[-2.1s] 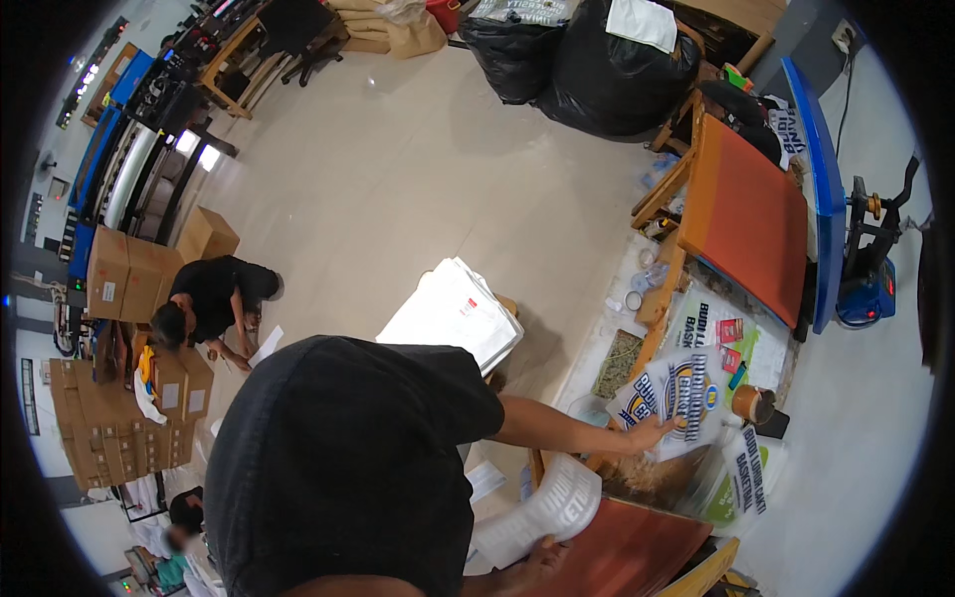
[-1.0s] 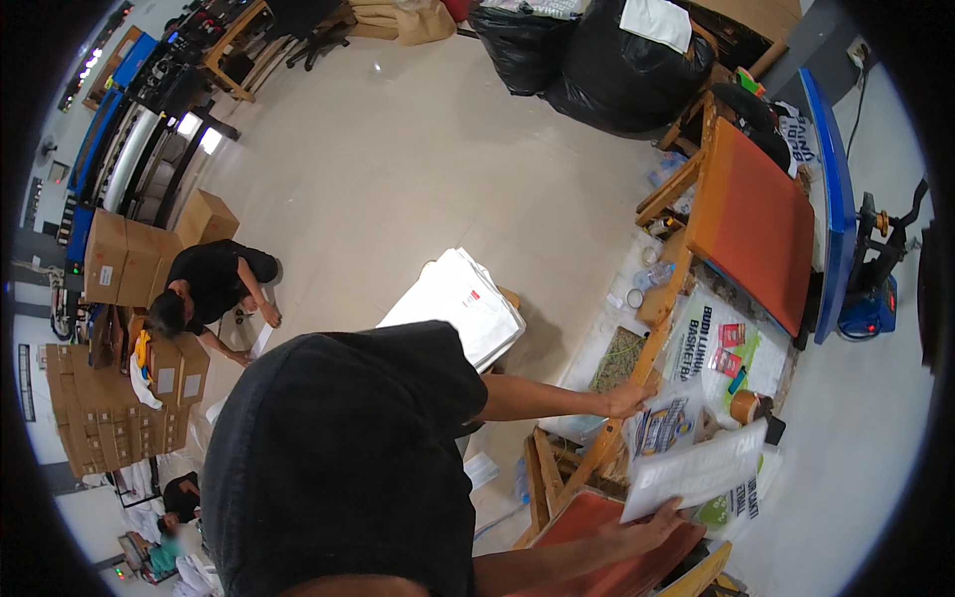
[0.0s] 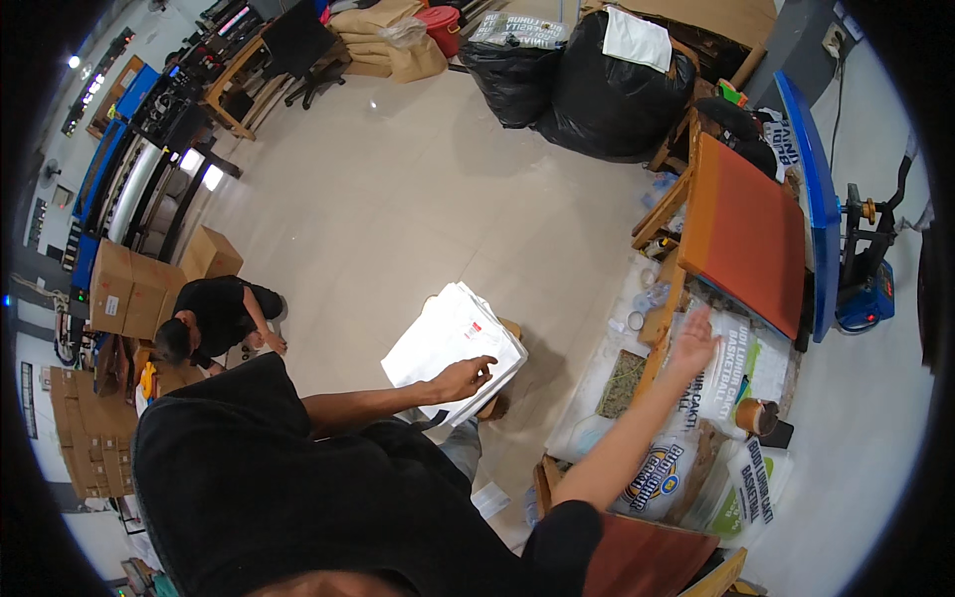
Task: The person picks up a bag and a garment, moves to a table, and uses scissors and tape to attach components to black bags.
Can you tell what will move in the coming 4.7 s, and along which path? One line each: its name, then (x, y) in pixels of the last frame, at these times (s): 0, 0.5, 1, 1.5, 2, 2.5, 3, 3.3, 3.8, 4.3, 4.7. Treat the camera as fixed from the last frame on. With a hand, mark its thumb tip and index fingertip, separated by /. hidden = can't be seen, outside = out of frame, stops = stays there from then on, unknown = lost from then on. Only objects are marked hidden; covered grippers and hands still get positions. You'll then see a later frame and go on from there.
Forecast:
left hand: (488, 378)/(495, 364) (438, 435)/(452, 431) (326, 532)/(334, 532) (257, 557)/(264, 557) outside outside outside outside outside outside outside
right hand: (721, 336)/(712, 315) (449, 521)/(450, 515) (322, 530)/(330, 524) (244, 558)/(254, 558) (253, 580)/(262, 579) outside outside outside outside outside outside

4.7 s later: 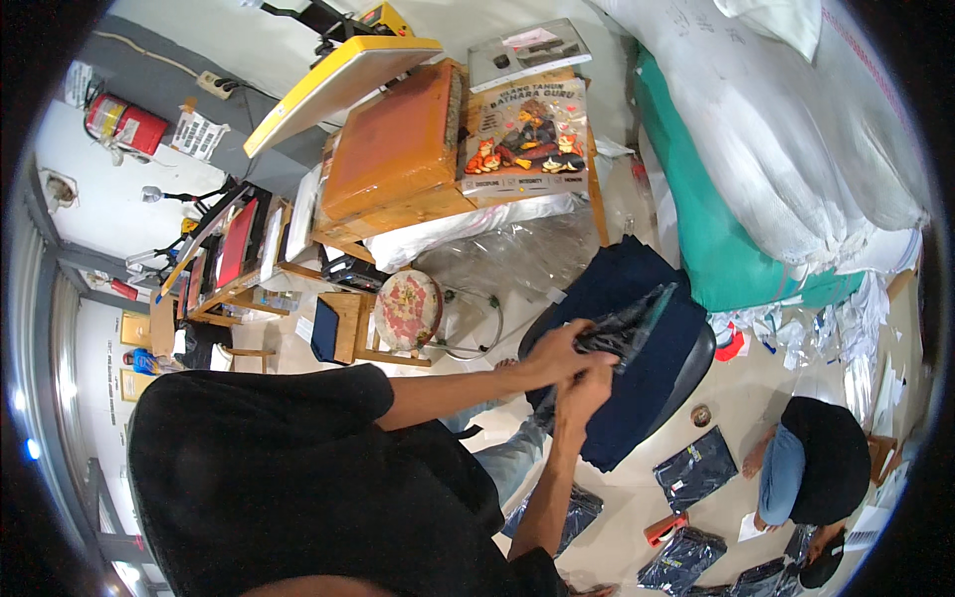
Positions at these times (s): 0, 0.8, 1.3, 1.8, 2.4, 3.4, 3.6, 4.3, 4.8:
navy shirt in clear plastic bag: (615, 340) (396, 335) (426, 339) (430, 334) (427, 341) (411, 326) (406, 323) (398, 322) (416, 325)
navy fabric piece: hidden (611, 346) (611, 350) (520, 302) (611, 360) (607, 349) (605, 348) (572, 377) (597, 371)
left hand: (613, 363)/(590, 325) (385, 327)/(380, 321) (400, 325)/(395, 320) (404, 320)/(401, 312) (404, 332)/(400, 324) (389, 325)/(387, 320) (387, 321)/(384, 317) (380, 313)/(378, 309) (394, 322)/(391, 313)
right hand: (568, 364)/(582, 354) (635, 422)/(654, 429) (620, 409)/(627, 416) (519, 315)/(525, 318) (619, 436)/(630, 443) (634, 424)/(643, 435) (607, 388)/(608, 404) (642, 419)/(643, 430) (638, 432)/(635, 443)

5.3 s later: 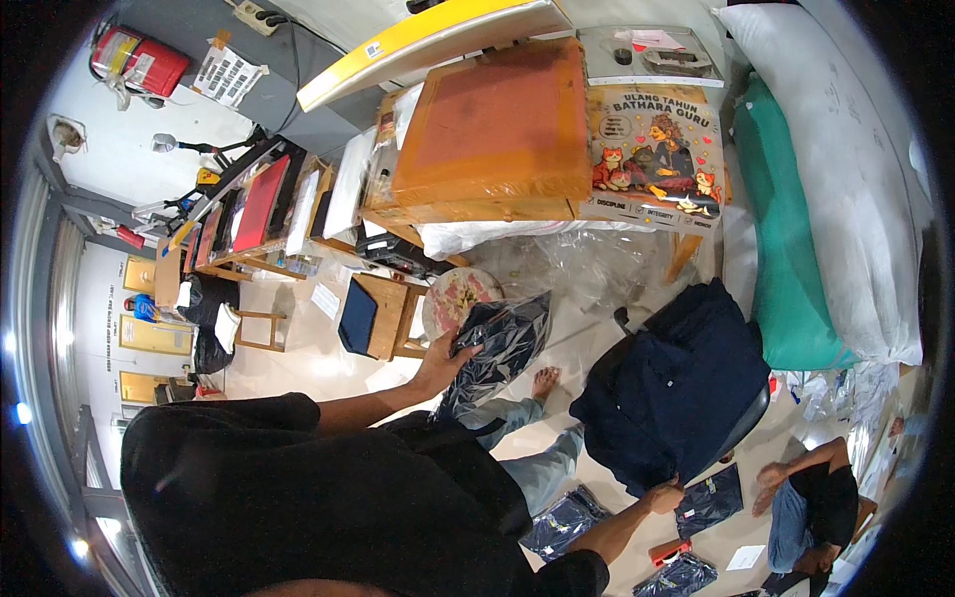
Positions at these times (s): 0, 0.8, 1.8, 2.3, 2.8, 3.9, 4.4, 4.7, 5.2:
navy shirt in clear plastic bag: (497, 348) (494, 341) (482, 337) (515, 353) (472, 336) (672, 393) hidden hidden hidden
navy fabric piece: (654, 403) (652, 399) (615, 424) (644, 414) (520, 403) (560, 538) (374, 454) (279, 440) (224, 407)
left hand: (478, 347)/(471, 331) (472, 339)/(464, 326) (459, 324)/(452, 308) (490, 344)/(483, 326) (460, 318)/(451, 300) (654, 478)/(652, 464) (309, 421)/(320, 412) (294, 466)/(302, 461) (231, 431)/(243, 420)
right hand: (680, 473)/(675, 485) (678, 465)/(676, 467) (687, 478)/(689, 486) (672, 469)/(665, 477) (505, 486)/(518, 493) (569, 565)/(575, 556) (343, 442)/(349, 433) (258, 437)/(264, 432) (201, 386)/(207, 388)

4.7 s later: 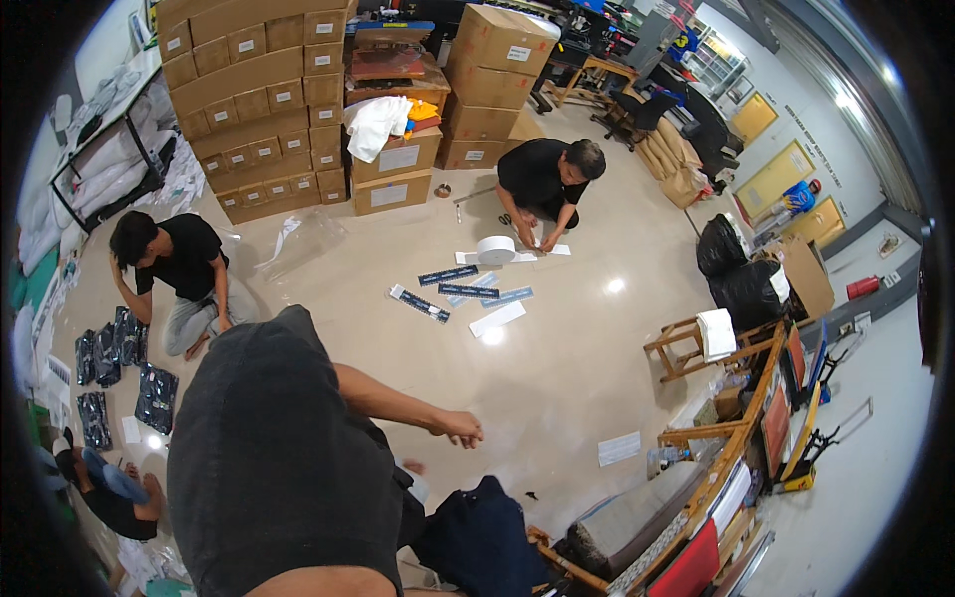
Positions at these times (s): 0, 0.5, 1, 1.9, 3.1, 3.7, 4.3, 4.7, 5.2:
navy fabric piece: (480, 540) (640, 412) (713, 314) (741, 244) (747, 302) hidden hidden hidden hidden
left hand: (485, 439)/(483, 444) (613, 390)/(605, 409) (729, 313)/(726, 328) (749, 248)/(745, 255) (745, 291)/(737, 298) (805, 271)/(807, 277) (827, 260)/(831, 262) (835, 281)/(837, 282) (802, 340)/(803, 342)
right hand: (525, 506)/(526, 502) (689, 409)/(681, 402) (749, 346)/(739, 341) (788, 316)/(786, 325) (744, 306)/(741, 312) (758, 317)/(756, 322) (783, 324)/(781, 326) (797, 350)/(794, 353) (798, 352)/(795, 354)

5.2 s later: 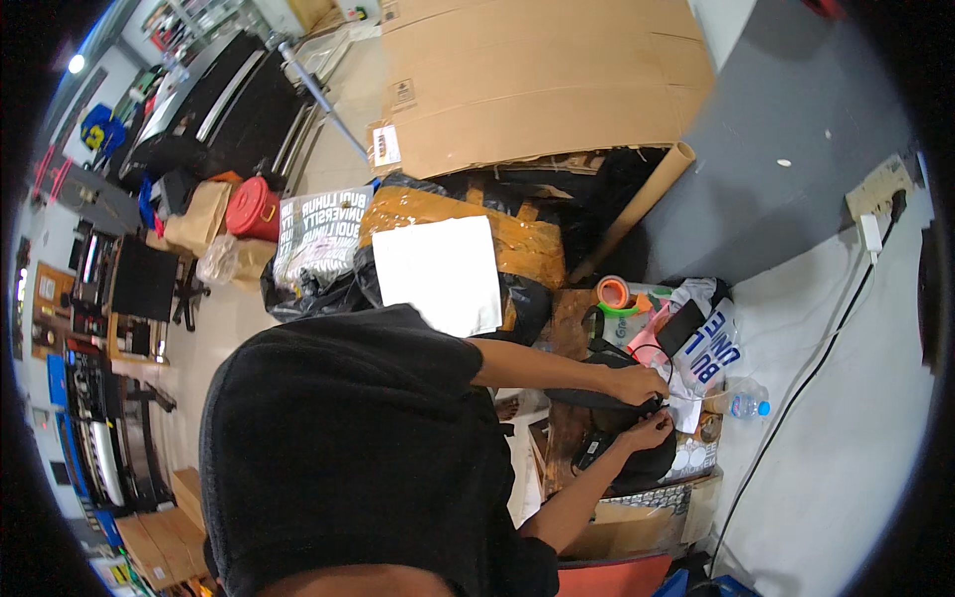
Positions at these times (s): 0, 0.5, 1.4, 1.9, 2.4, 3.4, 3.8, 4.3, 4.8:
small black zippered bag: (604, 381) (602, 385) (619, 384) (616, 391) (614, 390) (607, 394) (602, 389) (606, 395) (611, 401)
left hand: (653, 400)/(664, 400) (634, 421)/(635, 413) (598, 400)/(631, 374) (584, 394)/(606, 358) (581, 392)/(604, 359) (571, 383)/(581, 356) (571, 386)/(577, 358) (573, 391)/(582, 359) (578, 400)/(607, 367)
right hand: (667, 411)/(663, 413) (632, 420)/(626, 421) (607, 418)/(613, 416) (582, 412)/(584, 419) (582, 410)/(584, 418) (567, 397)/(570, 398) (577, 389)/(563, 396) (580, 391)/(571, 407) (573, 394)/(570, 411)

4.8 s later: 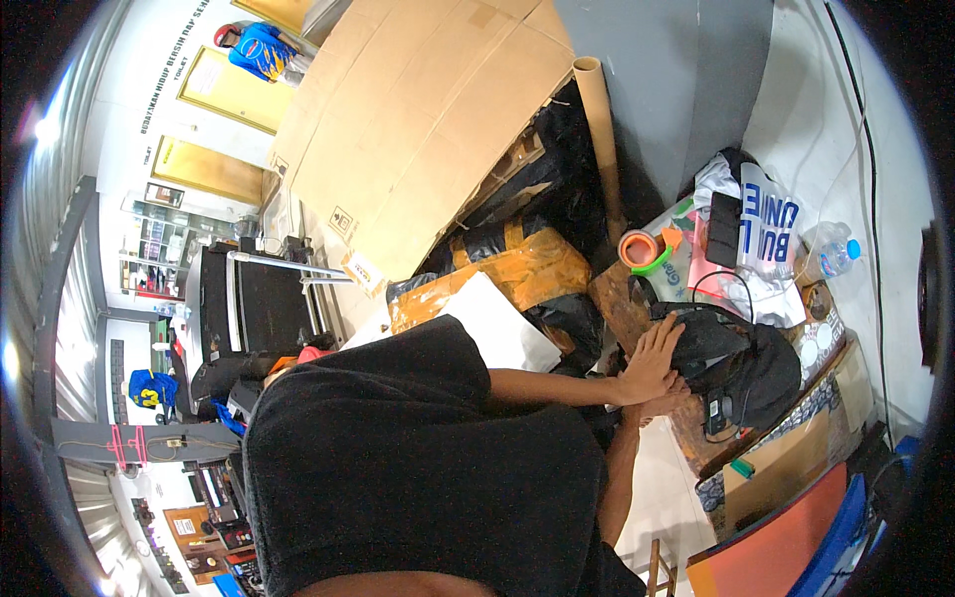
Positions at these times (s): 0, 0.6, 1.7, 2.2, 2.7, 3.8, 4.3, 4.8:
left hand: (671, 372)/(677, 322) (652, 362)/(655, 338) (649, 387)/(654, 373) (652, 389)/(655, 379) (650, 393)/(654, 378) (723, 361)/(719, 354) (743, 342)/(735, 339) (733, 362)/(731, 324)
right hand: (665, 366)/(674, 381) (678, 384)/(681, 390) (663, 383)/(665, 390) (726, 361)/(716, 372) (772, 317)/(768, 326) (772, 336)/(764, 340) (770, 333)/(767, 336) (736, 395)/(755, 413)

